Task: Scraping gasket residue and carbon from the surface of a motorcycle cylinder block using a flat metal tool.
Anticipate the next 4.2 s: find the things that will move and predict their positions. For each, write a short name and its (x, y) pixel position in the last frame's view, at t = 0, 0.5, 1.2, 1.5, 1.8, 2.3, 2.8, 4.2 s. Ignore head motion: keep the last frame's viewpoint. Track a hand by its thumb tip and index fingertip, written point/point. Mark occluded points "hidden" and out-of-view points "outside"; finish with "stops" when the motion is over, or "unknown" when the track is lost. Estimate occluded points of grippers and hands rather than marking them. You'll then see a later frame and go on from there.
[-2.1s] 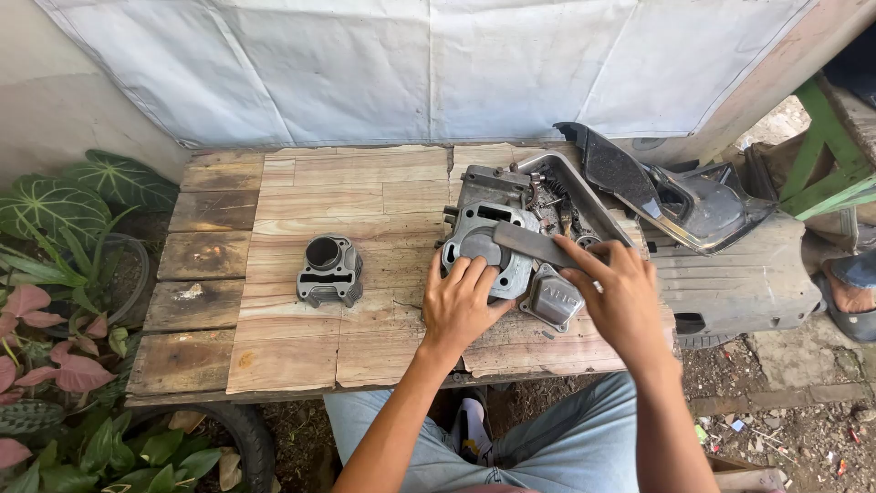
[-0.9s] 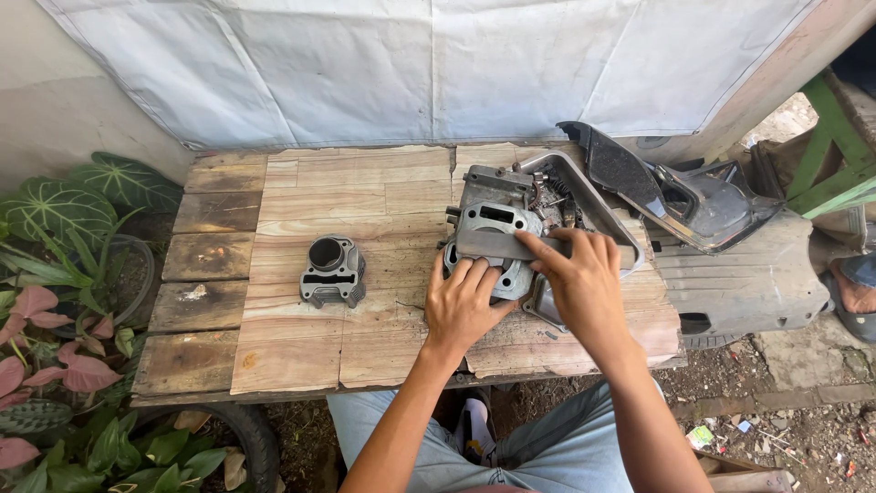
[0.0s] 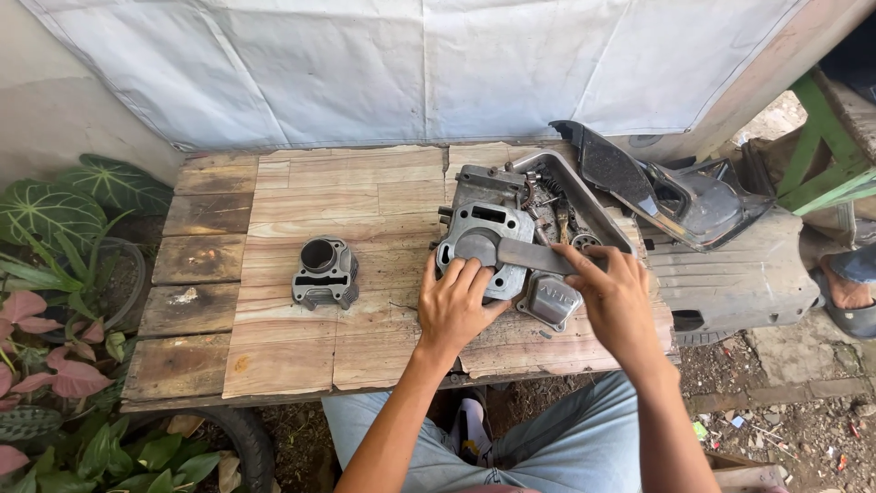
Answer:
long flat metal scraper blade: (580, 264) (600, 260) (569, 243) (539, 237) (570, 225) (552, 224) (570, 213) (582, 265)
right hand: (566, 277)/(556, 245) (591, 272)/(579, 240) (556, 253)/(542, 230) (528, 246)/(512, 221) (558, 234)/(547, 206) (541, 239)/(522, 211) (563, 227)/(544, 203) (566, 275)/(554, 244)

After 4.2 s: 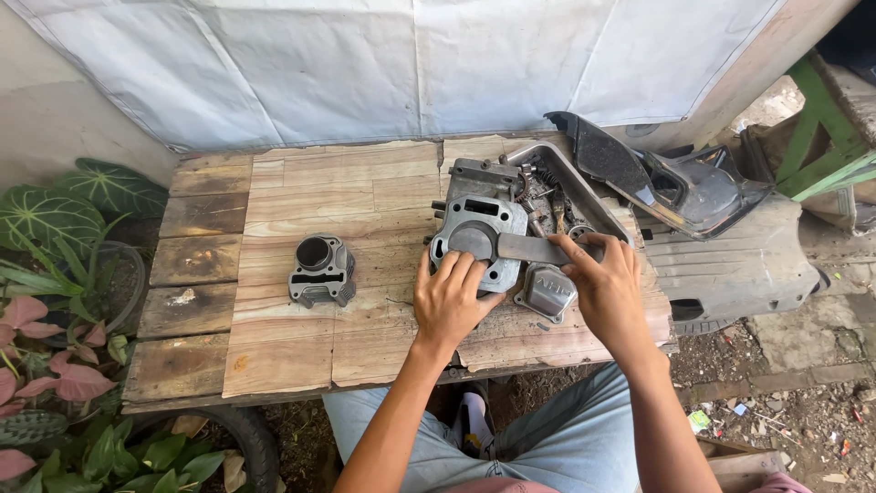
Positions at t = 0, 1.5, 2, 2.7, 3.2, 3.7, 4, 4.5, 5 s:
long flat metal scraper blade: (579, 256) (532, 240) (553, 234) (540, 253) (536, 257) (535, 260) (533, 262) (537, 250) (538, 261)
right hand: (563, 266)/(550, 235) (519, 252)/(505, 224) (540, 244)/(530, 212) (525, 262)/(516, 232) (525, 266)/(529, 228) (516, 267)/(530, 227) (512, 267)/(525, 228) (517, 256)/(534, 218) (514, 251)/(543, 224)

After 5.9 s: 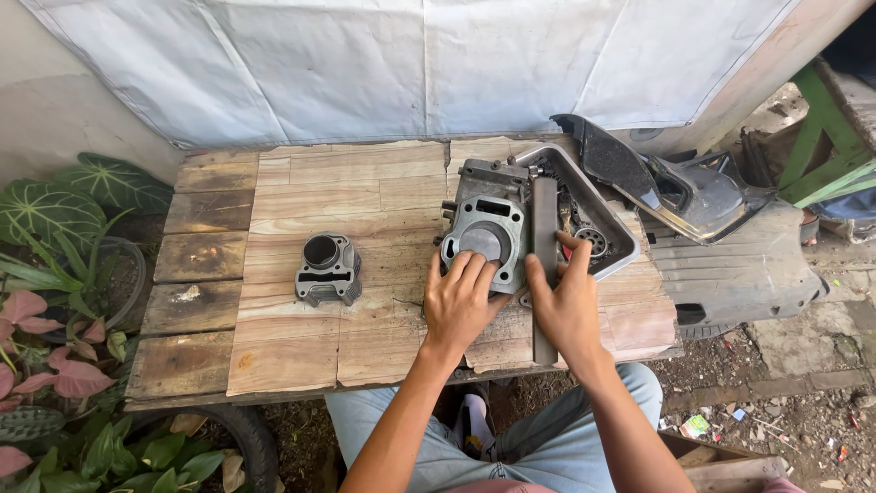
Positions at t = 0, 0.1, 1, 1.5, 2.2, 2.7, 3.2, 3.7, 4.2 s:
long flat metal scraper blade: (545, 268) (529, 284) (543, 278) (534, 297) (541, 287) (542, 295) (534, 294) (547, 287) (546, 283)
right hand: (519, 265)/(545, 241) (512, 277)/(538, 251) (525, 272)/(546, 245) (514, 293)/(536, 264) (523, 278)/(544, 252) (517, 289)/(538, 260) (515, 289)/(535, 262) (528, 286)/(552, 256) (528, 283)/(542, 251)

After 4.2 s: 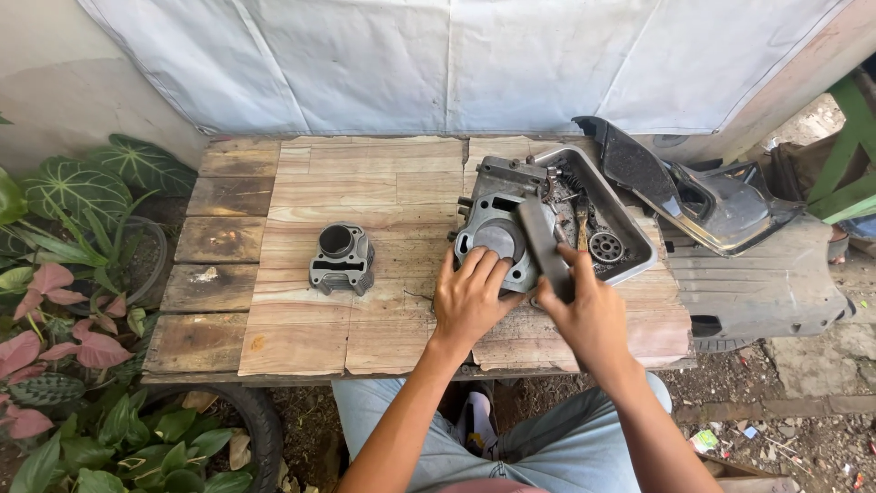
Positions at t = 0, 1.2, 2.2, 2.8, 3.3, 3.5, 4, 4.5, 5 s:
long flat metal scraper blade: (558, 282) (559, 257) (553, 261) (555, 257) (564, 239) (565, 244) (562, 250) (570, 239) (571, 247)
left hand: (523, 281)/(509, 263) (527, 282)/(511, 263) (523, 284)/(512, 265) (527, 285)/(512, 266) (528, 282)/(512, 264) (525, 284)/(511, 264) (526, 286)/(512, 264) (525, 287)/(511, 263) (480, 246)/(464, 221)
right hand: (540, 281)/(556, 250) (551, 265)/(541, 230) (547, 276)/(538, 237) (549, 270)/(536, 232) (554, 261)/(547, 216) (555, 260)/(546, 219) (548, 264)/(540, 224) (560, 256)/(554, 214) (563, 260)/(552, 227)

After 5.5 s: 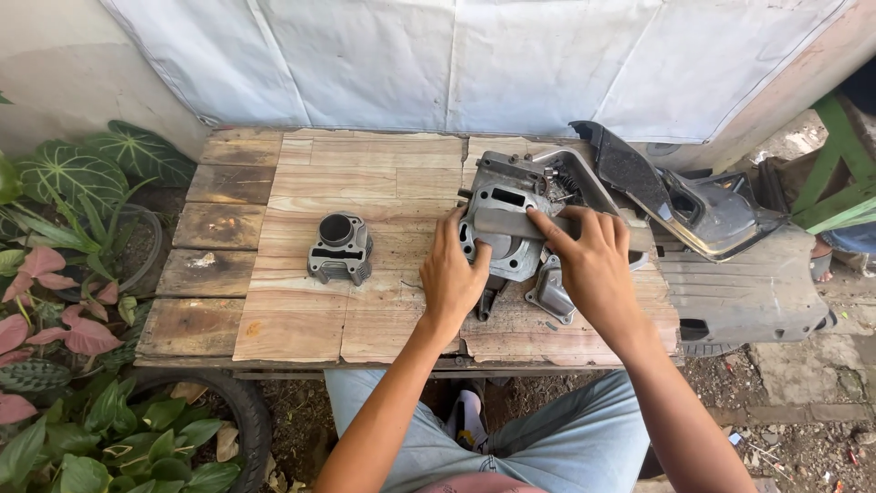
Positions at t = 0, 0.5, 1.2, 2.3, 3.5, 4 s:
long flat metal scraper blade: (563, 230) (568, 223) (590, 209) (565, 254) (540, 277) (533, 295)
left hand: (480, 245)/(468, 210) (480, 243)/(466, 208) (522, 273)/(508, 253) (528, 268)/(507, 258) (516, 288)/(506, 257) (521, 282)/(502, 259)
right hand: (549, 240)/(531, 213) (556, 230)/(536, 206) (579, 221)/(561, 189) (553, 243)/(566, 234) (551, 259)/(575, 216) (545, 278)/(565, 233)

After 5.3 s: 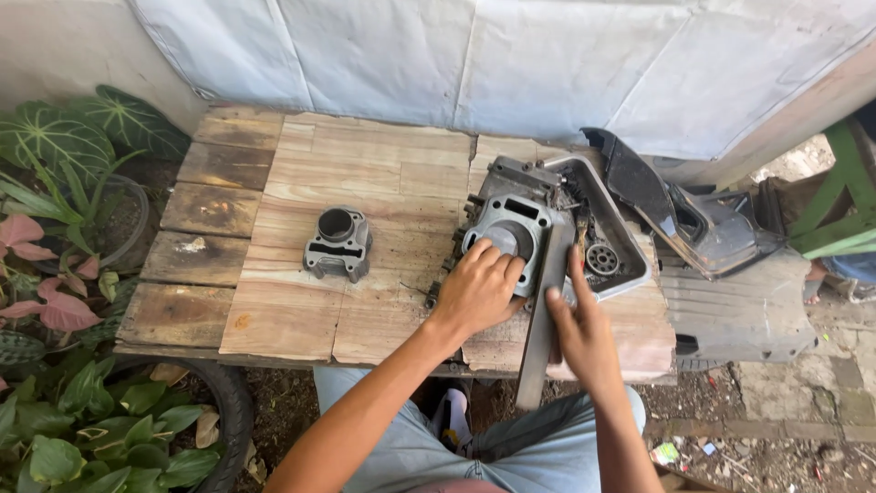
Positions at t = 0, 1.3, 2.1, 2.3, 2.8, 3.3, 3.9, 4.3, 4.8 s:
long flat metal scraper blade: (545, 315) (547, 312) (561, 293) (559, 293) (565, 279) (559, 295) (549, 330) (547, 328) (549, 303)
right hand: (551, 292)/(575, 249) (556, 295)/(575, 249) (575, 276)/(591, 237) (569, 277)/(582, 238) (569, 259)/(579, 224) (566, 276)/(581, 240) (552, 315)/(579, 270) (547, 311)/(576, 267) (553, 283)/(576, 243)

